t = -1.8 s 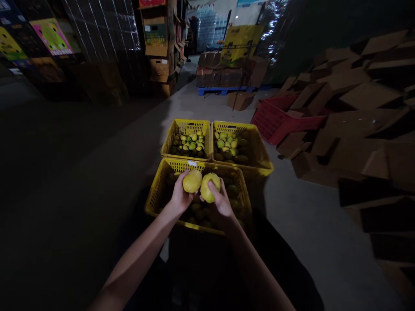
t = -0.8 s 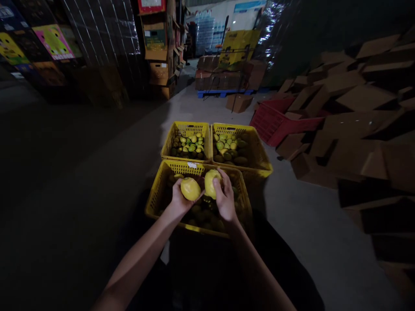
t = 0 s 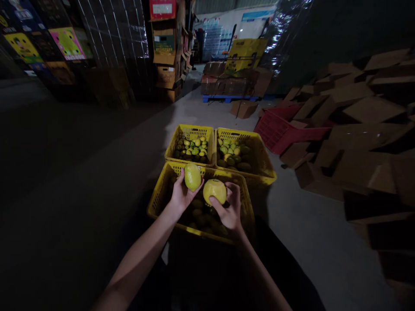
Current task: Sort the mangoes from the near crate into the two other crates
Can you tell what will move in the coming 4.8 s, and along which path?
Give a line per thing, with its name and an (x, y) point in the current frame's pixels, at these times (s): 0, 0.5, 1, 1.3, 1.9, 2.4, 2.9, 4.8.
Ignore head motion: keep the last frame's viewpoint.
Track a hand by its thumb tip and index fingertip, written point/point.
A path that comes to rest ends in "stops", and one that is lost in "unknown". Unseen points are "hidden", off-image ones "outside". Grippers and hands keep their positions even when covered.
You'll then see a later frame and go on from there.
yellow mango: (215, 192) (221, 205) (222, 206) (223, 202) (217, 188) (217, 189) (217, 190) (194, 158)
yellow-green mango: (193, 177) (191, 188) (194, 196) (196, 192) (192, 181) (190, 182) (191, 183) (168, 176)
left hand: (184, 169)/(194, 169) (190, 174)/(199, 179) (199, 180)/(205, 192) (194, 176)/(207, 185) (186, 174)/(198, 174) (184, 175)/(194, 174) (186, 174)/(196, 174) (161, 170)/(168, 164)
right hand: (209, 196)/(221, 184) (234, 189)/(213, 197) (232, 190)/(213, 199) (234, 185)/(216, 193) (227, 183)/(221, 181) (224, 180)/(215, 181) (224, 181)/(213, 181) (202, 155)/(194, 154)

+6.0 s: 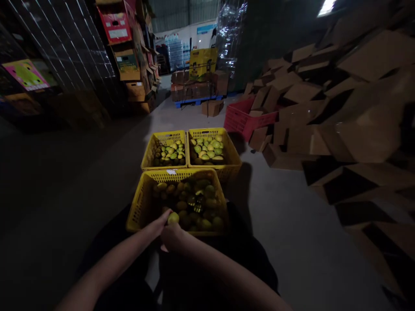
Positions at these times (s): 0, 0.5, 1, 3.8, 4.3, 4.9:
large yellow mango: hidden hidden hidden (197, 178) (200, 176) (189, 182)

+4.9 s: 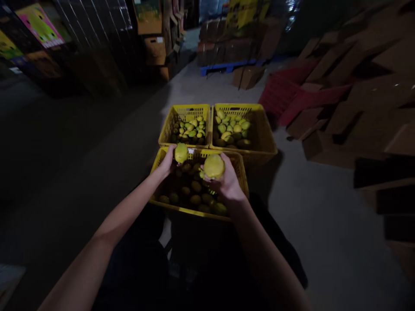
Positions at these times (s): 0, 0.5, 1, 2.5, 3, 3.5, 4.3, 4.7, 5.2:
large yellow mango: (214, 167) (198, 164) (202, 168) (210, 165) (202, 169) (208, 174) (201, 185) (200, 187) (204, 184)
small yellow-green mango: (181, 154) (178, 151) (174, 155) (183, 155) (179, 161) (178, 169) (174, 177) (175, 178) (178, 182)
left hand: (176, 144)/(184, 150) (171, 146)/(181, 152) (184, 158)/(177, 148) (178, 154)/(181, 152) (174, 152)/(181, 153) (171, 162)/(175, 158) (174, 162)/(183, 168) (176, 164)/(186, 173) (180, 165)/(190, 173)
right hand: (222, 153)/(212, 158) (207, 158)/(199, 161) (197, 170)/(199, 159) (216, 154)/(210, 156) (209, 156)/(201, 160) (209, 174)/(213, 164) (207, 167)/(194, 174) (203, 169)/(192, 177) (212, 167)/(199, 169)

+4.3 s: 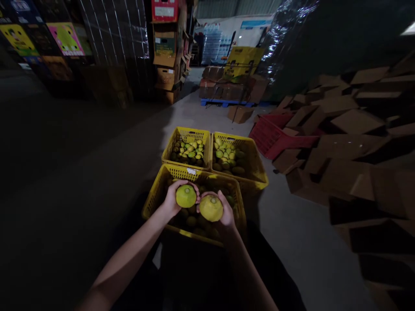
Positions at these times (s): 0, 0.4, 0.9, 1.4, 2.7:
large yellow mango: (211, 207) (210, 209) (214, 206) (208, 195) (220, 192)
small yellow-green mango: (186, 196) (185, 197) (188, 201) (186, 184) (192, 184)
left hand: (187, 181)/(195, 189) (188, 183)/(197, 193) (192, 184)/(200, 194) (182, 178)/(192, 180) (202, 192)/(191, 176)
right hand: (217, 190)/(204, 195) (214, 192)/(202, 198) (223, 191)/(209, 191) (216, 189)/(205, 188) (209, 195)/(228, 185)

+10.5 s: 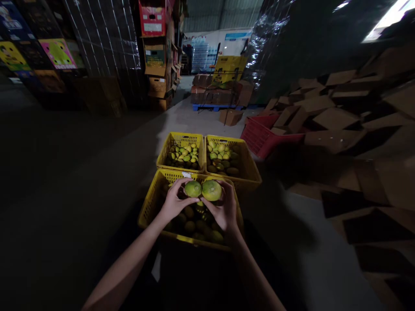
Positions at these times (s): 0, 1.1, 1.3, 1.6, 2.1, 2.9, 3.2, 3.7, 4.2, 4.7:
large yellow-green mango: (211, 190) (205, 197) (205, 198) (205, 198) (205, 197) (211, 187) (208, 186) (208, 189) (205, 195) (209, 189)
left hand: (198, 199)/(192, 181) (184, 181)/(191, 200) (184, 181)/(186, 203) (184, 182)/(184, 207) (190, 185)/(191, 201) (188, 187)/(186, 179) (188, 186)/(188, 180) (188, 184)/(188, 185) (184, 182)/(192, 197) (195, 195)/(189, 182)
right hand: (202, 199)/(217, 183) (207, 188)/(203, 194) (206, 187)/(202, 200) (206, 188)/(202, 199) (205, 188)/(204, 193) (212, 195)/(217, 183) (215, 191)/(216, 185) (214, 188)/(210, 188) (207, 185)/(199, 198) (201, 196)/(211, 184)

